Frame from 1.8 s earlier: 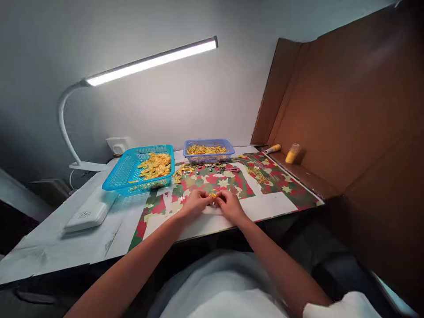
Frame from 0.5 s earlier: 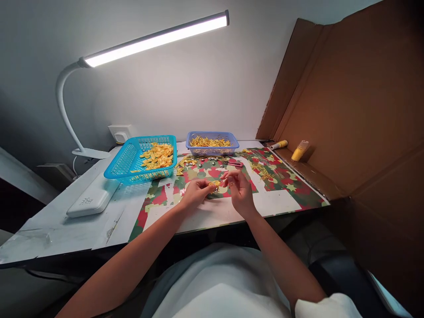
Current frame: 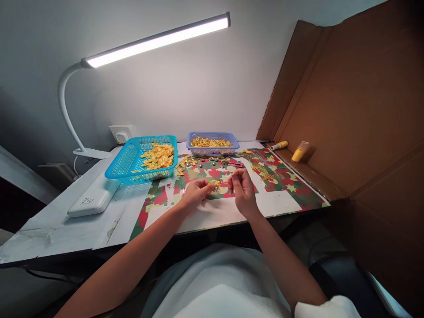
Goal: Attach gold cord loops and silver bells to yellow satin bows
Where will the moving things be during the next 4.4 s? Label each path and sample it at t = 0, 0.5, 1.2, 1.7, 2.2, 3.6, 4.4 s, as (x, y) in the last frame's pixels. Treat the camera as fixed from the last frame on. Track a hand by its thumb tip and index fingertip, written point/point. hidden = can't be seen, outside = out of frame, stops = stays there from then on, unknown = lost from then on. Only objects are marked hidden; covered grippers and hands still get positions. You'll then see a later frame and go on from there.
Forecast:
yellow satin bow with gold cord and silver bell: (215, 185) (215, 184) (217, 185) (217, 185) (216, 184) (221, 222) (217, 194)
left hand: (217, 185)/(209, 191) (216, 183)/(209, 190) (216, 184)/(212, 189) (216, 185)/(210, 191) (217, 183)/(208, 191) (208, 225)/(215, 225) (207, 196)/(211, 200)
right hand: (234, 175)/(232, 179) (234, 178)/(232, 180) (219, 189)/(216, 190) (220, 189)/(216, 190) (234, 182)/(224, 182) (231, 222)/(224, 225) (227, 194)/(223, 201)

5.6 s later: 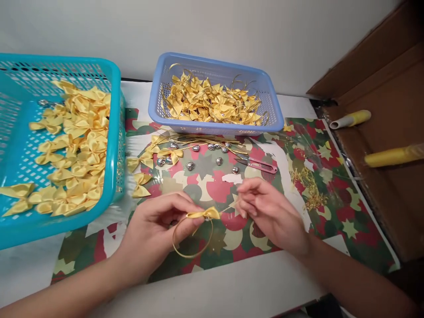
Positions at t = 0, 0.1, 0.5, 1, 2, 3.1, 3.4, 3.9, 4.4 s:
yellow satin bow with gold cord and silver bell: (207, 215) (207, 213) (217, 238) (212, 231) (211, 205) (215, 229) (216, 233) (214, 239) (210, 217)
left hand: (201, 217)/(201, 223) (200, 215)/(200, 221) (196, 255)/(212, 257) (200, 231)/(205, 232) (207, 206)/(208, 211) (184, 239)/(210, 229) (189, 247)/(214, 238) (211, 237)/(217, 240) (209, 214)/(202, 223)
right hand: (253, 199)/(240, 197) (260, 196)/(249, 200) (218, 232)/(220, 238) (228, 221)/(232, 228) (207, 218)/(214, 208) (222, 229)/(226, 232) (218, 231)/(224, 234) (219, 232)/(225, 241) (221, 236)/(229, 240)

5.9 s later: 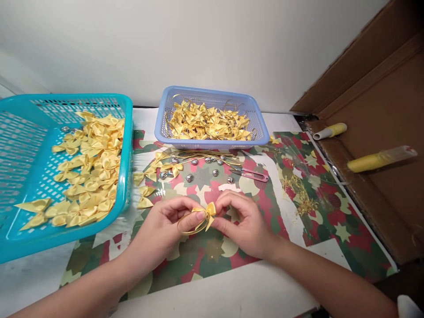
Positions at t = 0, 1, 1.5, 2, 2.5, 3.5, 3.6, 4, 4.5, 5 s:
yellow satin bow with gold cord and silver bell: (209, 213) (204, 216) (205, 221) (204, 217) (205, 215) (205, 219) (206, 217) (206, 210) (205, 215) (207, 217)
left hand: (209, 212)/(205, 219) (208, 216)/(199, 223) (208, 224)/(199, 231) (206, 218)/(194, 228) (205, 217)/(199, 223) (209, 218)/(203, 228) (210, 217)/(203, 226) (210, 215)/(203, 222) (207, 216)/(202, 223) (206, 221)/(199, 228)
right hand: (207, 220)/(215, 221) (212, 217)/(212, 218) (206, 226)/(213, 232) (205, 234)/(215, 229) (206, 222)/(214, 225) (209, 227)/(215, 230) (206, 227)/(216, 227) (205, 213)/(217, 219) (209, 216)/(211, 219) (206, 218)/(212, 221)

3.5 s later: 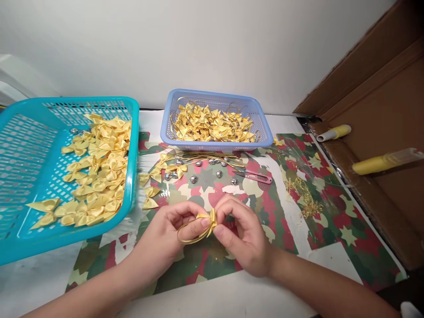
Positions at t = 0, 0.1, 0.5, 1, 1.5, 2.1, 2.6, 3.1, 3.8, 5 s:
yellow satin bow with gold cord and silver bell: (211, 220) (211, 218) (211, 211) (210, 216) (212, 218) (210, 215) (209, 216) (210, 218) stops
left hand: (215, 219)/(208, 229) (215, 218)/(208, 227) (215, 216)/(208, 223) (212, 217)/(207, 224) (212, 222)/(204, 229) (212, 219)/(204, 228) (210, 215)/(200, 223) (211, 223)/(203, 230) (211, 221)/(206, 226) (211, 220)/(202, 226)
right hand: (215, 228)/(221, 232) (211, 229)/(221, 228) (210, 215)/(222, 220) (215, 218)/(217, 220) (211, 219)/(217, 222) (208, 222)/(218, 226) (209, 226)/(215, 224) (216, 214)/(218, 223) (217, 220)/(218, 222) (223, 228)/(229, 225)

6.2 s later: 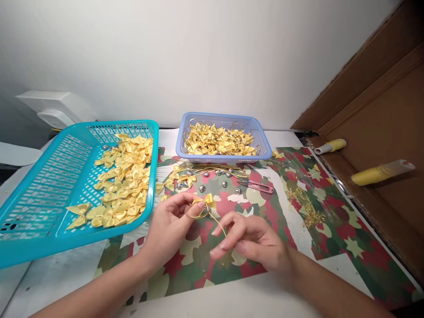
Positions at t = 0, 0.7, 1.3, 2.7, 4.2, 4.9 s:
yellow satin bow with gold cord and silver bell: (206, 202) (207, 202) (205, 203) (216, 214) stops
left hand: (208, 203)/(202, 208) (205, 204)/(200, 210) (205, 202)/(199, 209) (216, 216)/(212, 218) (216, 211)/(211, 211) (214, 212)/(207, 212)
right hand: (231, 252)/(222, 255) (237, 212)/(241, 208) (232, 256)/(229, 252) (233, 222)/(231, 232) (228, 223)/(229, 232) (228, 224)/(229, 233)

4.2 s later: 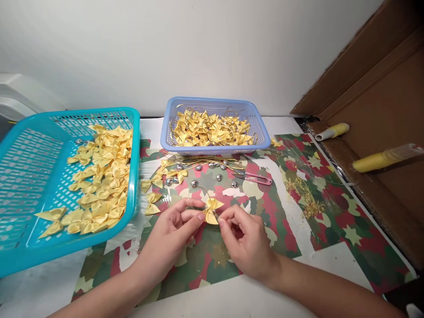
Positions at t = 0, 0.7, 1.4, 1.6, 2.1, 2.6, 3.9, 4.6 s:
left hand: (209, 210)/(204, 208) (206, 211)/(200, 210) (208, 212)/(200, 214) (209, 214)/(201, 214) (210, 215)/(206, 221) (209, 213)/(206, 222) (208, 215)/(204, 227) (209, 216)/(207, 224)

